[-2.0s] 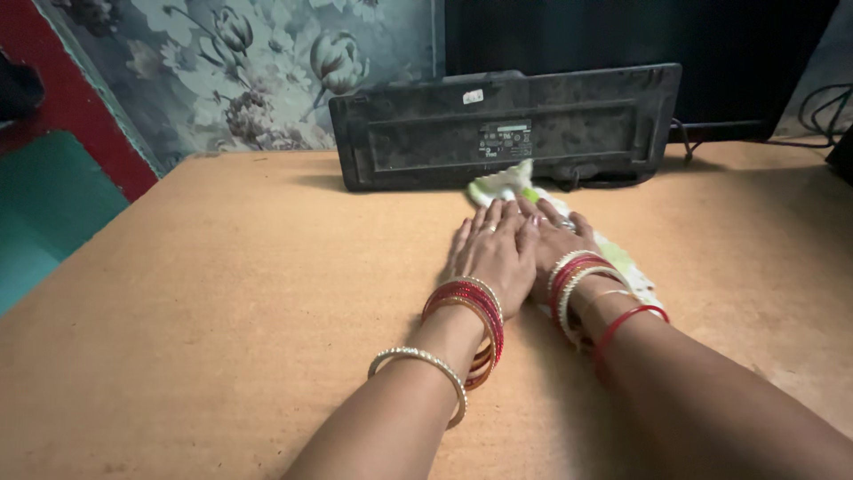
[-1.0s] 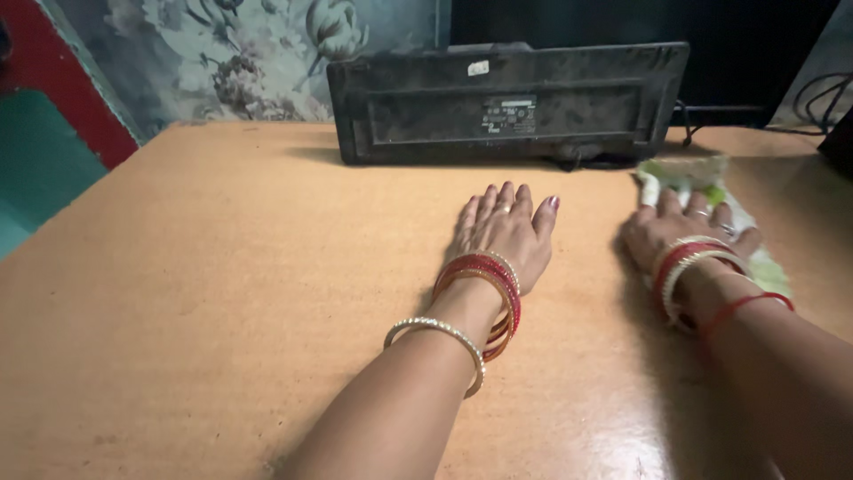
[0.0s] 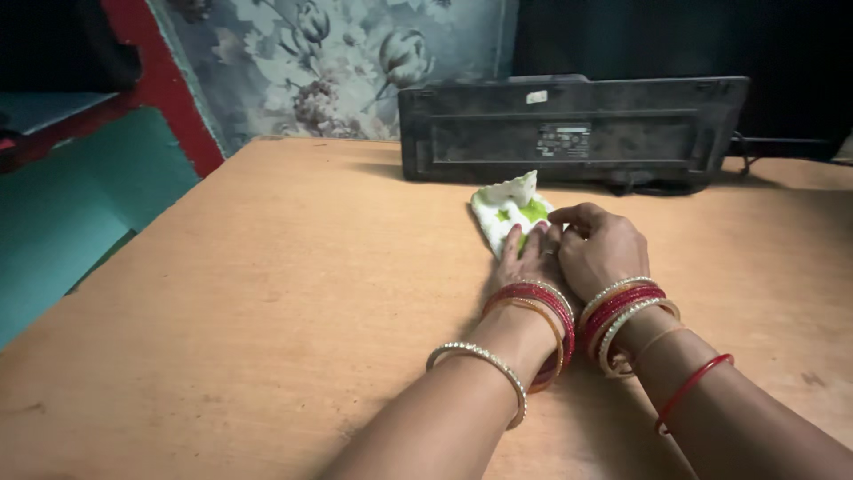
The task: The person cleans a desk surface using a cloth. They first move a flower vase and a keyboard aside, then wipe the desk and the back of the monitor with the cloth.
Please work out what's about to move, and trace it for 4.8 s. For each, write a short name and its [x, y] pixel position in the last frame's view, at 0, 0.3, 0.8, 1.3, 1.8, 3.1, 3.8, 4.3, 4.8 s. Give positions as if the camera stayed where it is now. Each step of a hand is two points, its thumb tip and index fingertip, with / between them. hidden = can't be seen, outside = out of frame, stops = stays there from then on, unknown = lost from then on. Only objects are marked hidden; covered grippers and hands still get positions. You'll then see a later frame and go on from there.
white cloth with green stars: [520, 229] [469, 221] [414, 193] [399, 173] [367, 161] [276, 182] [184, 230] [130, 275] [148, 337]
left hand: [583, 300]/[570, 242] [508, 266]/[504, 224] [419, 217]/[427, 182] [421, 187]/[410, 164] [388, 165]/[375, 144] [307, 187]/[265, 170] [210, 237]/[162, 218] [142, 280]/[102, 251] [197, 350]/[150, 305]
right hand: [567, 229]/[558, 217] [504, 225]/[490, 208] [435, 204]/[437, 195] [425, 185]/[432, 155] [404, 163]/[424, 104] [311, 225]/[313, 181] [220, 286]/[217, 232] [167, 347]/[151, 286] [189, 409]/[204, 393]

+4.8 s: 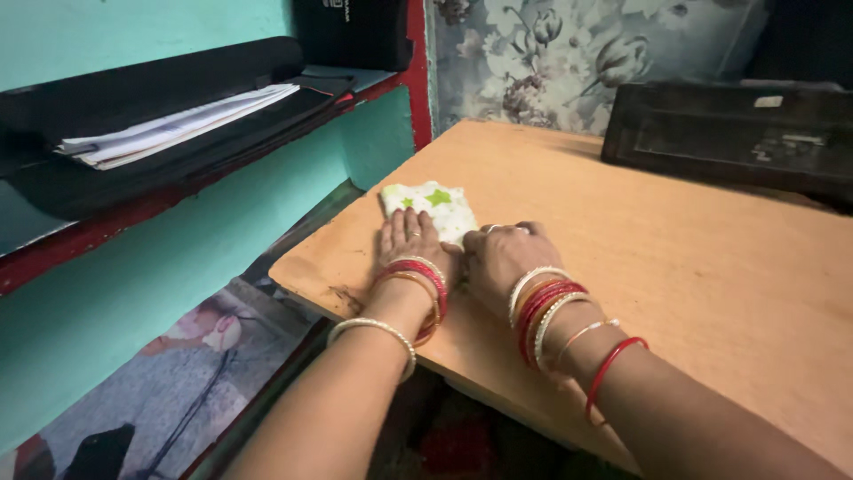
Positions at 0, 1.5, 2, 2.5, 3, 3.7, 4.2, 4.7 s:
white cloth with green stars: [435, 221] [821, 299] outside outside outside outside outside outside
left hand: [447, 243]/[418, 209] outside outside outside outside outside outside outside
right hand: [474, 261]/[473, 259] outside/[825, 300] outside outside outside outside outside outside

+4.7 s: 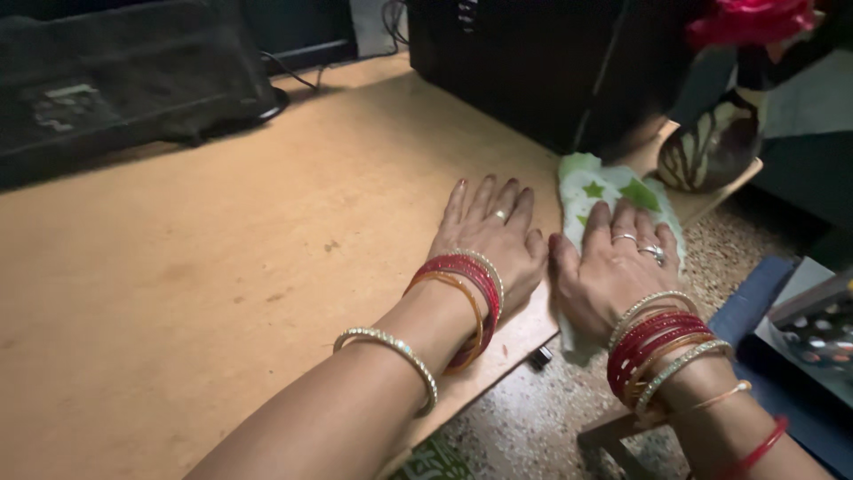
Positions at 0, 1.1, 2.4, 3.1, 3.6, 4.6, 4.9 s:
white cloth with green stars: [616, 235] [311, 199] [252, 103] [306, 129] [27, 48] [143, 89] [122, 88]
left hand: [535, 233]/[522, 187] [189, 229]/[157, 175] outside outside outside outside outside
right hand: [561, 237]/[611, 199] [244, 215]/[281, 170] [263, 106]/[277, 103] [289, 80]/[308, 71] outside [128, 68]/[169, 44] [111, 66]/[149, 35]

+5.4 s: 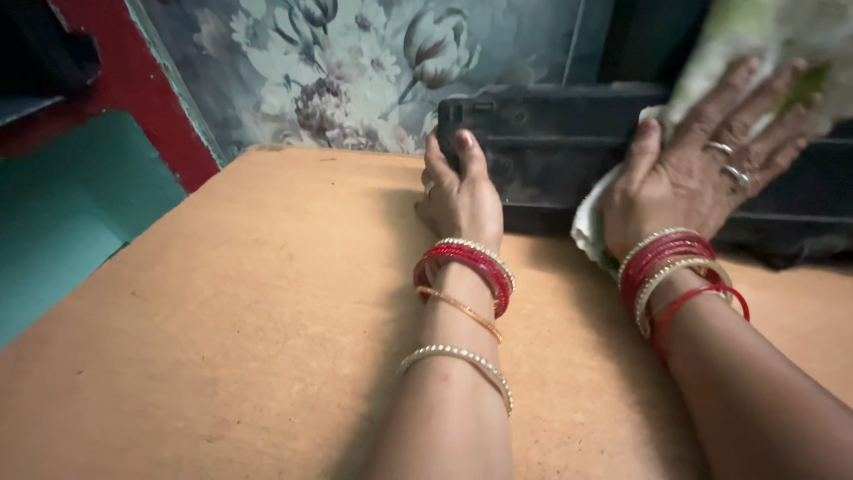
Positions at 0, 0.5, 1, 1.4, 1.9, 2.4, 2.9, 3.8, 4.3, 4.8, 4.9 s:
white cloth with green stars: [713, 120] [500, 130] [512, 193] [644, 210] outside outside outside outside outside outside outside
left hand: [464, 132]/[431, 130] [433, 122]/[449, 133] [441, 128]/[419, 153] [611, 198]/[557, 109] [752, 297]/[724, 183] [741, 285]/[758, 188] [818, 279]/[781, 174] [839, 291]/[793, 181] [829, 297]/[793, 181] [765, 287]/[789, 180] [766, 292]/[791, 177]
right hand: [645, 125]/[751, 69] [461, 224]/[452, 131] [522, 263]/[490, 223] [640, 263]/[626, 233] outside [811, 221]/outside outside outside outside [820, 190]/[803, 127] outside

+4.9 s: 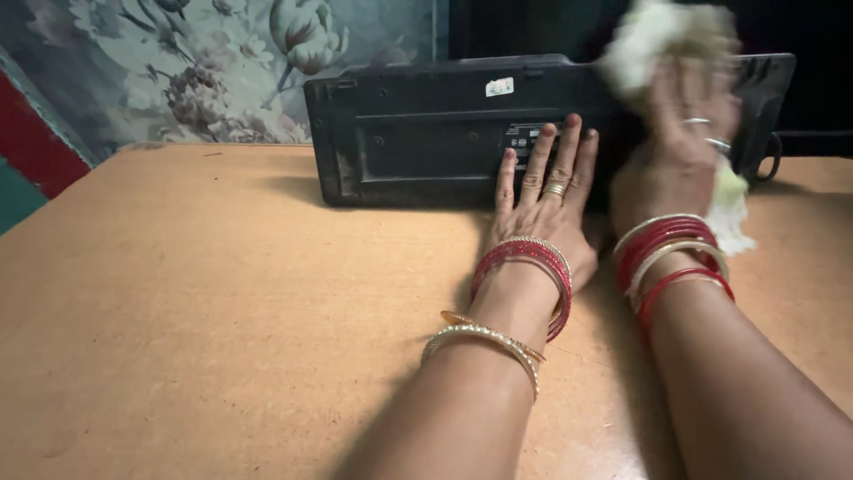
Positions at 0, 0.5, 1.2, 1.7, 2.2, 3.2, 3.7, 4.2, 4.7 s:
white cloth with green stars: [680, 107] [666, 115] [760, 108] [711, 104] [747, 123] [714, 185] [708, 177] [692, 164] [632, 125]
left hand: [581, 235]/[587, 132] [581, 239]/[586, 130] [611, 227]/[589, 126] [598, 233]/[590, 127] [608, 232]/[595, 126] [617, 231]/[584, 134] [619, 228]/[592, 134] [597, 226]/[581, 129] [573, 198]/[577, 122]
right hand: [664, 145]/[654, 61] [646, 137]/[636, 51] [720, 158]/[790, 55] [669, 131]/[677, 39] [690, 146]/[727, 30] [682, 199]/[726, 176] [678, 177]/[736, 146] [672, 167]/[680, 150] [615, 123]/[632, 118]

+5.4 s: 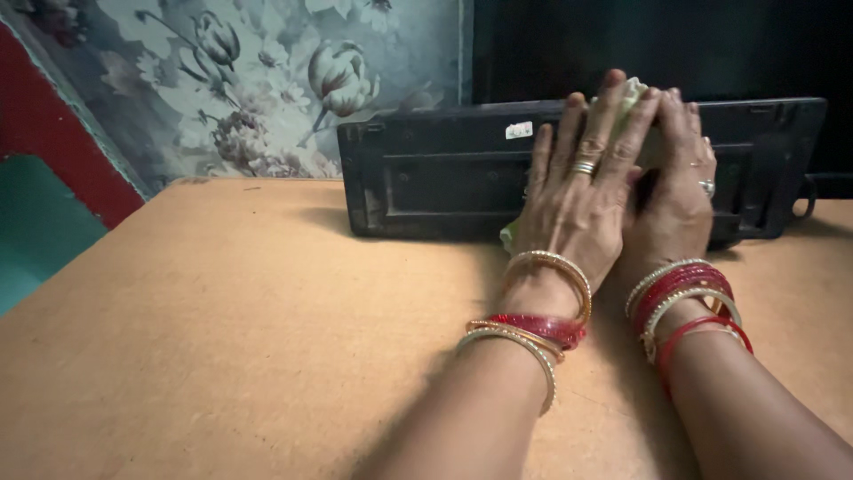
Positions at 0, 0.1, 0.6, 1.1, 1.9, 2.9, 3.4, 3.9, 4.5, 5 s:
white cloth with green stars: [600, 144] [602, 145] [579, 153] [559, 159] hidden [373, 194] [564, 166] [429, 147] [404, 195] [554, 197]
left hand: [609, 169]/[649, 96] [608, 171]/[662, 102] [570, 165]/[588, 122] [583, 164]/[623, 104] [545, 153]/[528, 100] [362, 183]/[329, 190] [567, 181]/[608, 117] [430, 180]/[412, 113] [409, 211]/[378, 213] [560, 153]/[542, 161]
right hand: [627, 162]/[660, 106] [638, 164]/[662, 119] [622, 177]/[641, 128] [621, 182]/[649, 96] [541, 216]/[603, 115] [548, 220]/[613, 119] [551, 221]/[617, 121] [557, 221]/[611, 122] [557, 221]/[613, 117] [611, 186]/[618, 160]

